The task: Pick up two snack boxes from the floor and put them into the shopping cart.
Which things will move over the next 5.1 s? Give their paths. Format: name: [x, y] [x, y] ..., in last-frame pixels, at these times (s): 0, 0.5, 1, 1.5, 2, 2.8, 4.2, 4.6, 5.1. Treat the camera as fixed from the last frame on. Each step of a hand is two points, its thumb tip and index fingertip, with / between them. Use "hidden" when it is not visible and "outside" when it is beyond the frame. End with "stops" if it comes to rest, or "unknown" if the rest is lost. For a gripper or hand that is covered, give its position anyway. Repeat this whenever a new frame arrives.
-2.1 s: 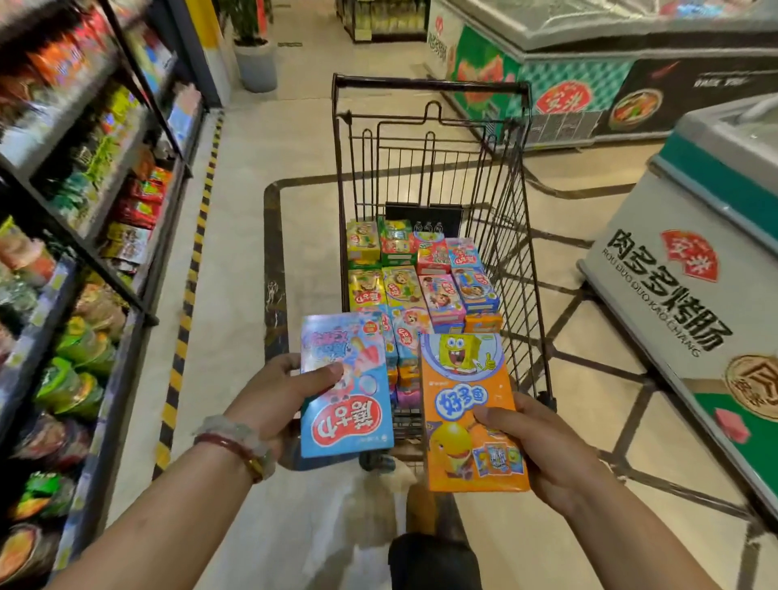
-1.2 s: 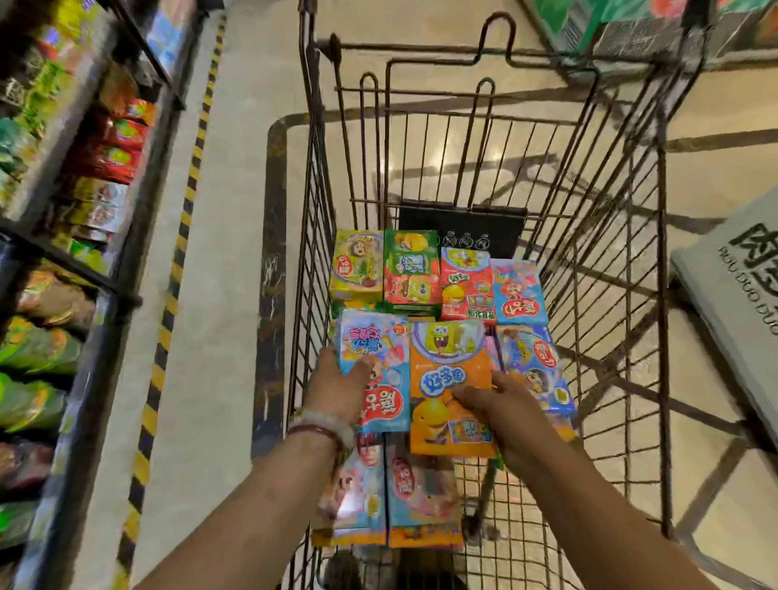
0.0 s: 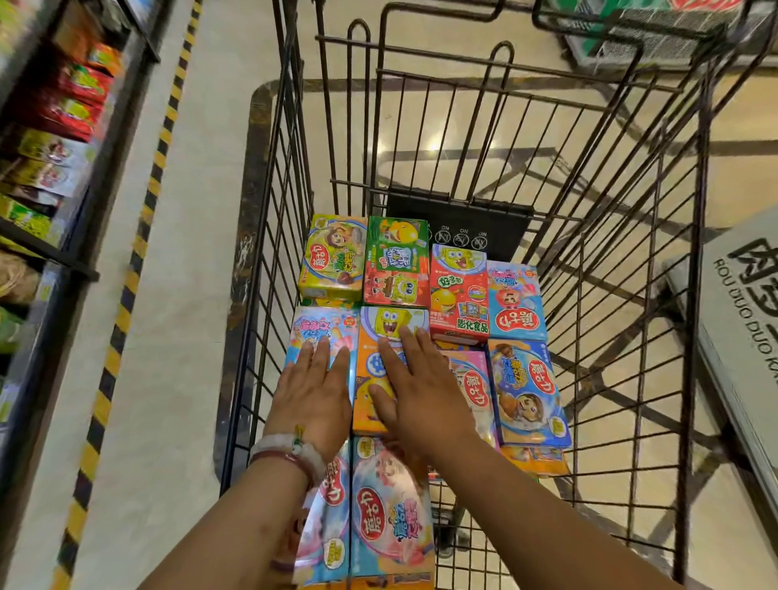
light blue snack box: [322, 343] [335, 333] [335, 333] hidden hidden hidden hidden hidden hidden
orange SpongeBob snack box: [387, 366] [390, 387] [390, 387] hidden hidden hidden hidden hidden hidden
left hand: [341, 371]/[341, 328] [349, 362]/[348, 307] unknown
right hand: [372, 377]/[383, 361] [382, 361]/[385, 304] unknown

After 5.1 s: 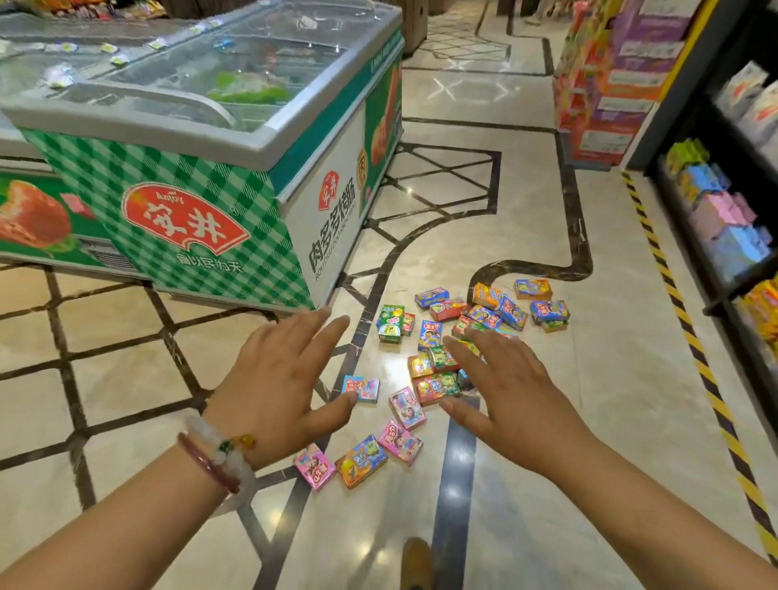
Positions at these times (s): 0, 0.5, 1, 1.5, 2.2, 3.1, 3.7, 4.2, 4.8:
blue and orange SpongeBob snack box: [361, 460] [361, 460] [364, 459] [364, 459] [356, 373] [336, 254] [570, 548] hidden hidden
pink snack box: [399, 442] [399, 442] [393, 439] [396, 443] [417, 384] [467, 315] outside hidden hidden
left hand: [356, 391]/[342, 327] [351, 400]/[344, 379] [364, 459]/[360, 436] [367, 459]/[358, 441] [363, 367]/[363, 366] [344, 247]/[365, 248] outside/[643, 563] unknown
right hand: [442, 391]/[447, 348] [393, 400]/[400, 383] [390, 441]/[400, 430] [391, 441]/[400, 429] [417, 376]/[422, 374] [472, 308]/[475, 300] outside unknown

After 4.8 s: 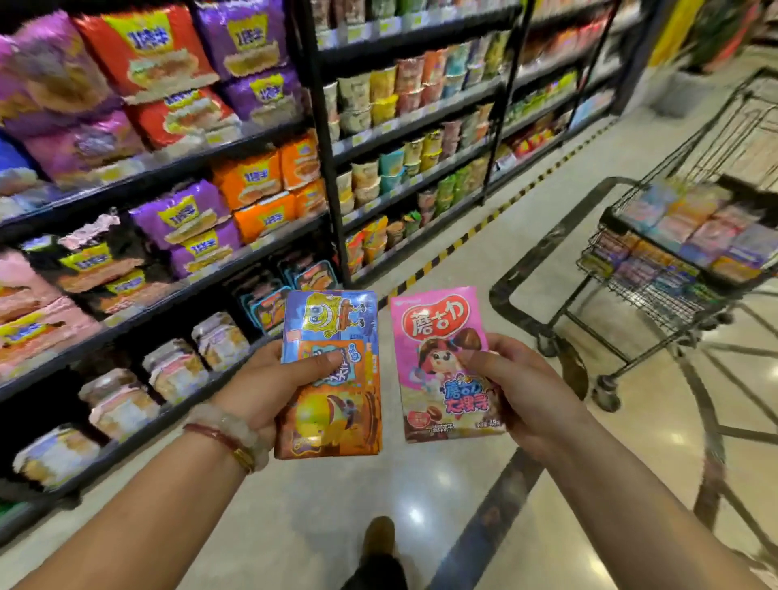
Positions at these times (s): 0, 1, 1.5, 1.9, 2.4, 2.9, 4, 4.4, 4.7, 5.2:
blue and orange SpongeBob snack box: [329, 373] [543, 192] [611, 173] [644, 163] [659, 201] [642, 219] [656, 185] [656, 185] hidden hidden
pink snack box: [446, 364] [635, 176] [692, 168] [708, 164] [709, 200] [686, 211] [698, 164] [698, 164] hidden hidden
left hand: [344, 360]/[344, 346] [560, 177]/[552, 185] [631, 156]/[623, 168] [663, 148]/[652, 161] [673, 187]/[664, 186] [649, 207]/[652, 204] [670, 94]/[662, 99] outside outside [561, 18]/[514, 0]
right hand: [455, 353]/[454, 340] [634, 206]/[630, 203] [693, 189]/[688, 192] [714, 180]/[709, 185] [711, 215]/[708, 219] [688, 222]/[692, 226] [685, 138]/[688, 130] [654, 4]/outside outside [575, 21]/outside

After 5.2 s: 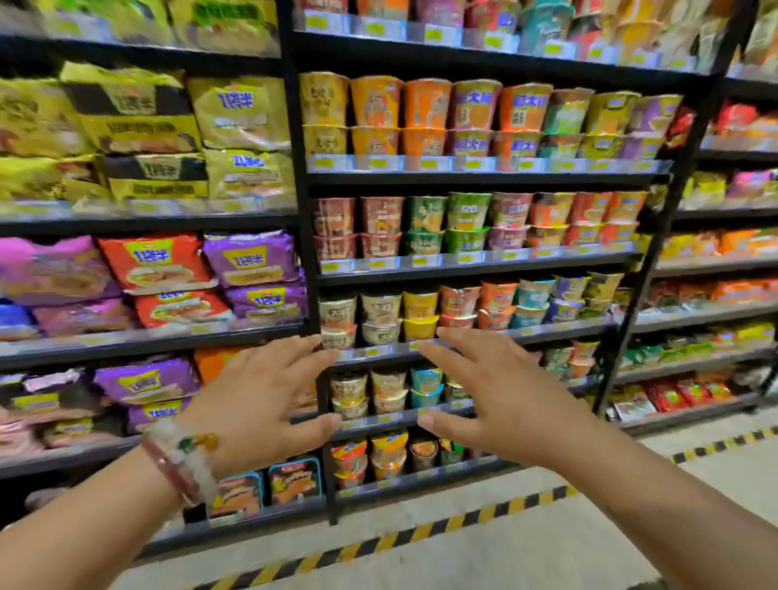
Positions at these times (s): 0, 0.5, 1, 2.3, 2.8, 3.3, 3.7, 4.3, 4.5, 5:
left hand: [336, 417]/[348, 336] outside unknown
right hand: [413, 411]/[409, 327] outside unknown

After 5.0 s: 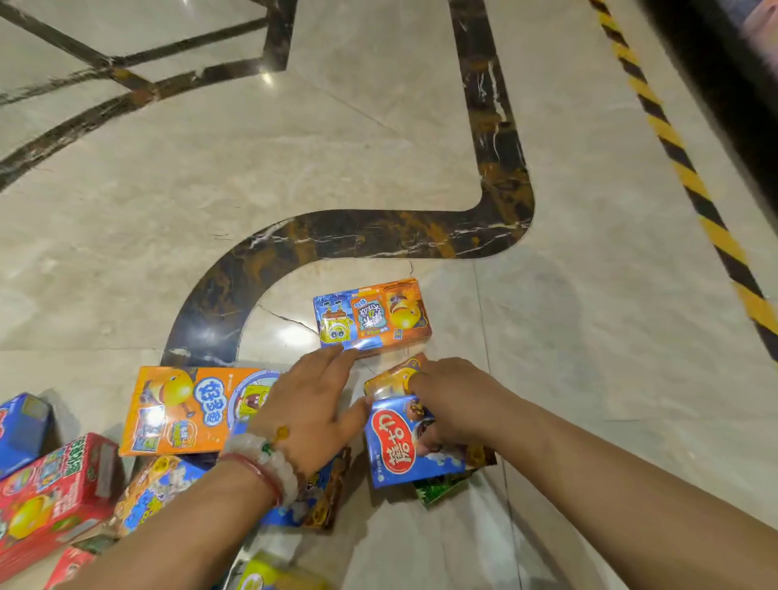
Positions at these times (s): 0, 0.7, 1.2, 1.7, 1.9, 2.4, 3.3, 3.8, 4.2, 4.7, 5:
yellow and green SpongeBob snack box: [399, 382] [431, 424] [414, 391] hidden hidden hidden hidden hidden hidden hidden hidden
dark blue chocolate snack box: [421, 439] [513, 382] [522, 378] hidden hidden hidden hidden hidden hidden hidden hidden
left hand: [374, 397]/[358, 352] [442, 415]/[383, 415] [436, 402]/[397, 378] unknown
right hand: [414, 439]/[412, 386] [492, 370]/[493, 372] [526, 379]/[510, 378] unknown

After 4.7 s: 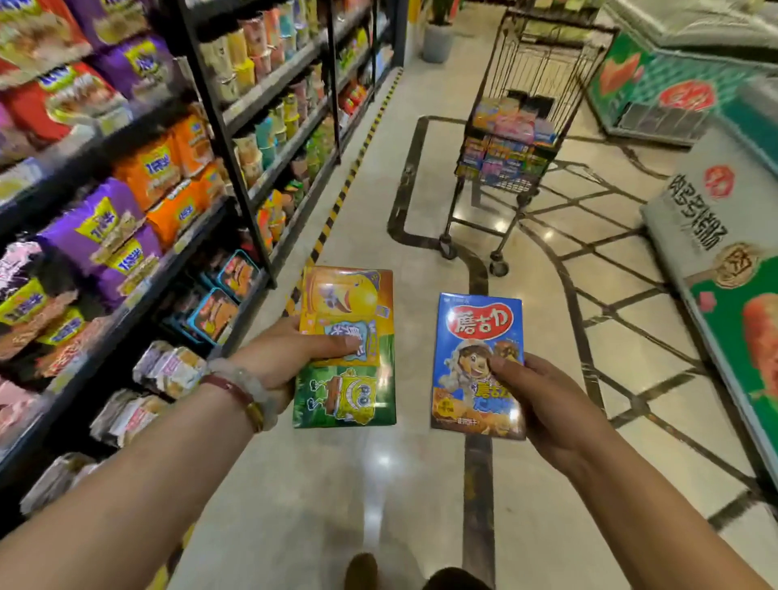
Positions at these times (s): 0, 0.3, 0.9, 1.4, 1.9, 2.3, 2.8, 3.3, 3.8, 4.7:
yellow and green SpongeBob snack box: [346, 347] [401, 271] [472, 149] [468, 102] [496, 70] [520, 63] [523, 58] [528, 80] [531, 110] [532, 100]
dark blue chocolate snack box: [479, 365] [506, 303] [552, 167] [539, 116] [557, 95] [581, 76] [576, 66] [563, 89] [550, 116] [543, 104]
left hand: [363, 341]/[365, 320] [415, 264]/[414, 260] [483, 142]/[478, 146] [475, 98]/[476, 96] [502, 66]/[503, 71] [528, 58]/[525, 66] [533, 46]/[525, 61] [540, 64]/[520, 86] [535, 104]/[523, 103] [531, 93]/[535, 89]
right hand: [489, 359]/[475, 356] [513, 295]/[505, 299] [558, 159]/[550, 166] [544, 105]/[538, 116] [561, 90]/[555, 97] [586, 68]/[579, 79] [579, 59]/[574, 67] [568, 82]/[568, 89] [558, 111]/[558, 115] [543, 97]/[549, 96]

